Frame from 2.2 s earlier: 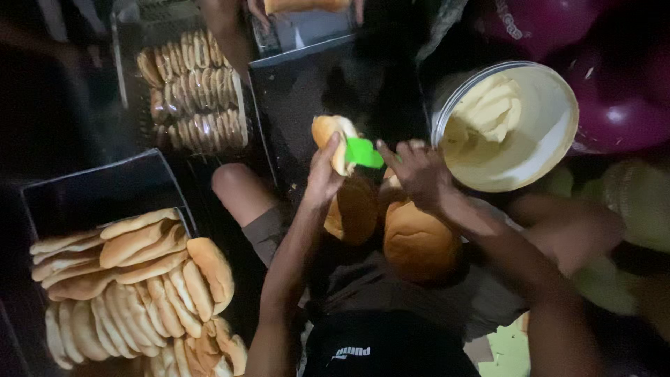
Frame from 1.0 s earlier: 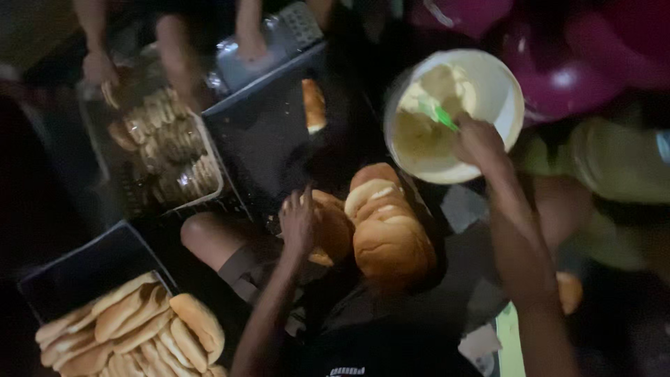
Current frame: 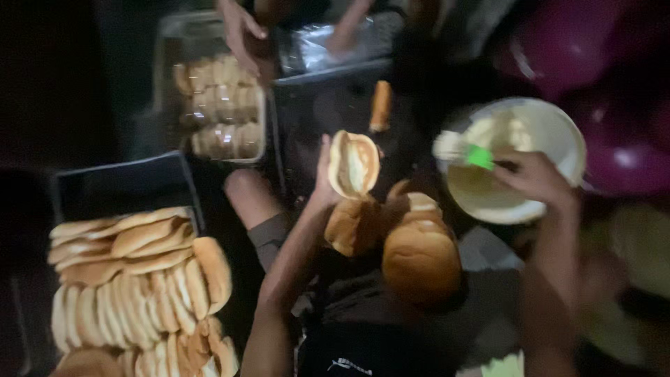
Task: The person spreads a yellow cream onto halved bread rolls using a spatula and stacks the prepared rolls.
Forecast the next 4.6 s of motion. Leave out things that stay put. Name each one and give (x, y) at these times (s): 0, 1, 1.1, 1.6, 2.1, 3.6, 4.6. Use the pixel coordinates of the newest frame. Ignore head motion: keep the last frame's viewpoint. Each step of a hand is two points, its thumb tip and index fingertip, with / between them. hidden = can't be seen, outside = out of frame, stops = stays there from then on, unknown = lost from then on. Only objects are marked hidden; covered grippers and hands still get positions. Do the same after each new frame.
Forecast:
green spatula: (476, 156) (432, 168) (444, 162) (465, 162) (511, 151) (379, 179) (457, 170)
golden bread roll: (354, 164) (347, 151) (339, 139) (345, 137) (366, 102) stops
golden bread roll: (352, 225) (352, 225) (352, 225) (352, 225) (352, 225) (352, 177) (350, 159)
left hand: (326, 137)/(371, 148) (345, 145)/(347, 136) (346, 141)/(338, 125) (345, 129)/(350, 127) (361, 167)/(361, 145) (344, 149)/(366, 153) (357, 156)/(357, 142)
right hand: (491, 171)/(492, 159) (455, 187)/(451, 170) (471, 182)/(463, 159) (485, 187)/(484, 163) (518, 173)/(529, 159) (403, 181)/(391, 170) (479, 192)/(477, 172)

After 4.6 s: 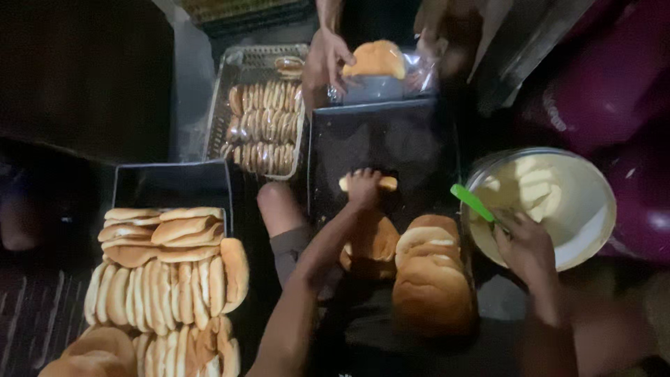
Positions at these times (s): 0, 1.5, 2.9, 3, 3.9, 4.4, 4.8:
green spatula: (473, 203) (493, 219) (515, 207) (514, 207) (432, 185) (399, 195) (404, 192)
golden bread roll: (368, 183) (357, 131) stops
golden bread roll: (371, 246) (371, 246) (371, 246) (362, 240) (369, 176) (372, 191) (362, 179)
left hand: (377, 182)/(378, 169) (390, 260)/(374, 219) (397, 265)/(384, 222) (389, 268)/(375, 220) (327, 172)/(372, 161) (338, 177)/(380, 173) (321, 175)/(368, 162)
right hand: (495, 227)/(494, 207) (509, 225)/(507, 221) (534, 222)/(532, 212) (533, 219)/(529, 211) (455, 200)/(458, 198) (408, 201)/(414, 209) (413, 201)/(417, 212)

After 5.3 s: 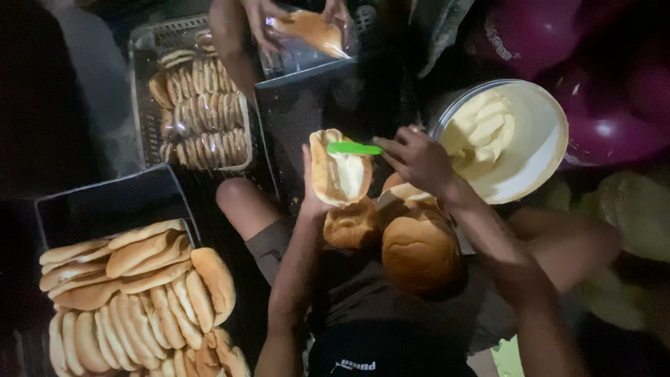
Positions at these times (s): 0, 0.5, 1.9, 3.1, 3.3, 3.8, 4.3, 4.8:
green spatula: (354, 149) (357, 149) (477, 141) (451, 166) (451, 170) (470, 150) (382, 149) (336, 147)
golden bread roll: (340, 168) (329, 152) (334, 101) stops
golden bread roll: (352, 225) (352, 225) (352, 225) (352, 225) (352, 225) (302, 172) (290, 163) (318, 167)
left hand: (304, 147)/(343, 141) (327, 149)/(337, 140) (183, 163)/(174, 165) (346, 203)/(341, 179) (373, 226)/(358, 197) (320, 150)/(312, 143) (301, 144)/(315, 138) (290, 149)/(324, 140)
right hand: (385, 156)/(380, 142) (392, 172)/(379, 141) (490, 157)/(488, 145) (455, 171)/(458, 170) (469, 172)/(473, 174) (490, 165)/(485, 161) (400, 163)/(396, 161) (366, 152)/(360, 139)

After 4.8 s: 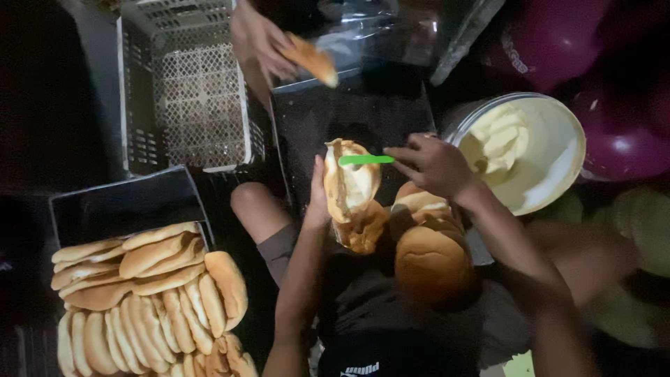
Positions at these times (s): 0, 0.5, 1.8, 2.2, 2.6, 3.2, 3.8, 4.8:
green spatula: (365, 159) (372, 164) (514, 146) (484, 167) (462, 171) (472, 169) (386, 170) (403, 173)
golden bread roll: (351, 180) (342, 167) (362, 96) (362, 96) (362, 96) (362, 96) (362, 96) hidden
golden bread roll: (361, 228) (361, 228) (361, 228) (361, 228) (350, 222) (366, 178) (342, 175) (335, 149)
left hand: (316, 158)/(349, 150) (349, 166)/(345, 154) (359, 183)/(355, 173) (390, 238)/(369, 200) (361, 211)/(355, 193) (333, 166)/(338, 146) (323, 159)/(356, 142) (337, 150)/(346, 144)
right hand: (396, 165)/(390, 152) (403, 163)/(388, 149) (527, 174)/(530, 158) (489, 154)/(495, 152) (481, 174)/(481, 174) (492, 182)/(484, 173) (394, 175)/(407, 176) (434, 179)/(437, 172)

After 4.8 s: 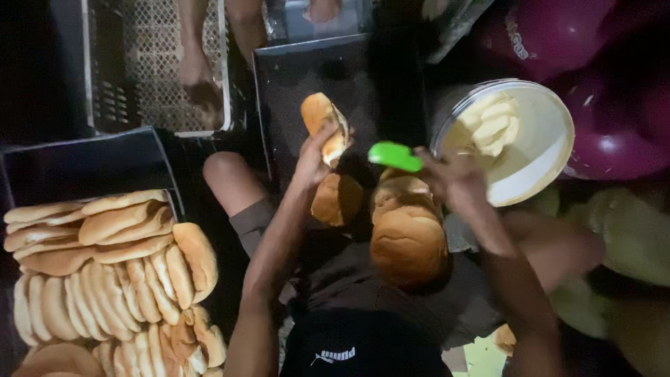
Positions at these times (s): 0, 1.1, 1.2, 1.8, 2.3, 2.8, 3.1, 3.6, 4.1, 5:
green spatula: (395, 157) (512, 140) (506, 141) (468, 150) (372, 156) (383, 167) (452, 142) (462, 142) (472, 129) (428, 159)
golden bread roll: (326, 126) (375, 59) (375, 59) (375, 59) (375, 59) (375, 59) hidden hidden hidden hidden
golden bread roll: (336, 200) (336, 200) (336, 200) (335, 134) (352, 156) (329, 135) (327, 113) (351, 79) (372, 65) (372, 65)
golden bread roll: (409, 247) (409, 247) (409, 247) (409, 247) (409, 247) (409, 247) (409, 247) (409, 247) (415, 249) (359, 166)
left hand: (328, 127)/(338, 121) (367, 198)/(359, 168) (362, 192)/(355, 168) (325, 112)/(345, 120) (337, 125)/(365, 137) (334, 132)/(343, 127) (333, 120)/(327, 105) (346, 120)/(335, 95) (404, 275)/(402, 235) (333, 134)/(367, 141)
right hand: (425, 167)/(429, 159) (521, 141)/(528, 133) (507, 130)/(517, 124) (489, 154)/(482, 151) (406, 172)/(391, 151) (410, 179)/(407, 159) (470, 168)/(473, 148) (479, 165)/(480, 150) (493, 152)/(495, 145) (448, 176)/(441, 166)

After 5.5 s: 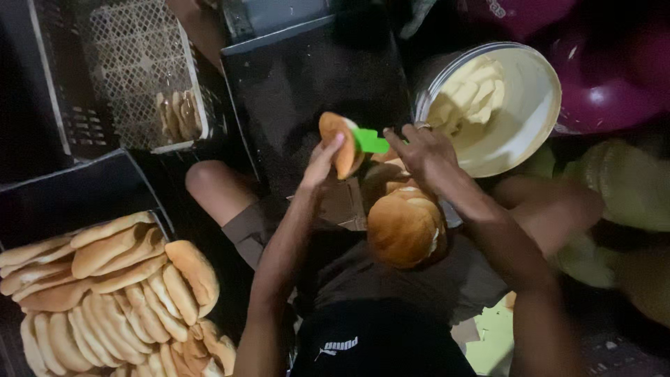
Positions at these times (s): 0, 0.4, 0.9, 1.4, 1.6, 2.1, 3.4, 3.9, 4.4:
green spatula: (370, 141) (414, 125) (438, 120) (461, 119) (461, 125) (463, 142) (438, 127) (451, 129) (465, 132)
golden bread roll: (341, 145) (314, 123) (320, 95) (347, 59) (347, 59) (347, 59) hidden hidden hidden
golden bread roll: (404, 229) (404, 229) (404, 229) (404, 229) (404, 229) (339, 163) (316, 121) (322, 108) (339, 86)
left hand: (332, 133)/(345, 134) (311, 121)/(306, 110) (314, 110)/(305, 92) (419, 255)/(437, 223) (422, 248)/(435, 219) (302, 139)/(333, 137) (312, 126)/(306, 110) (324, 108)/(315, 103) (426, 257)/(430, 226)
right hand: (404, 149)/(385, 133) (443, 147)/(434, 124) (461, 143)/(459, 122) (481, 132)/(480, 128) (463, 141)/(465, 136) (487, 148)/(472, 137) (468, 148)/(463, 128) (475, 150)/(473, 133) (483, 152)/(482, 136)

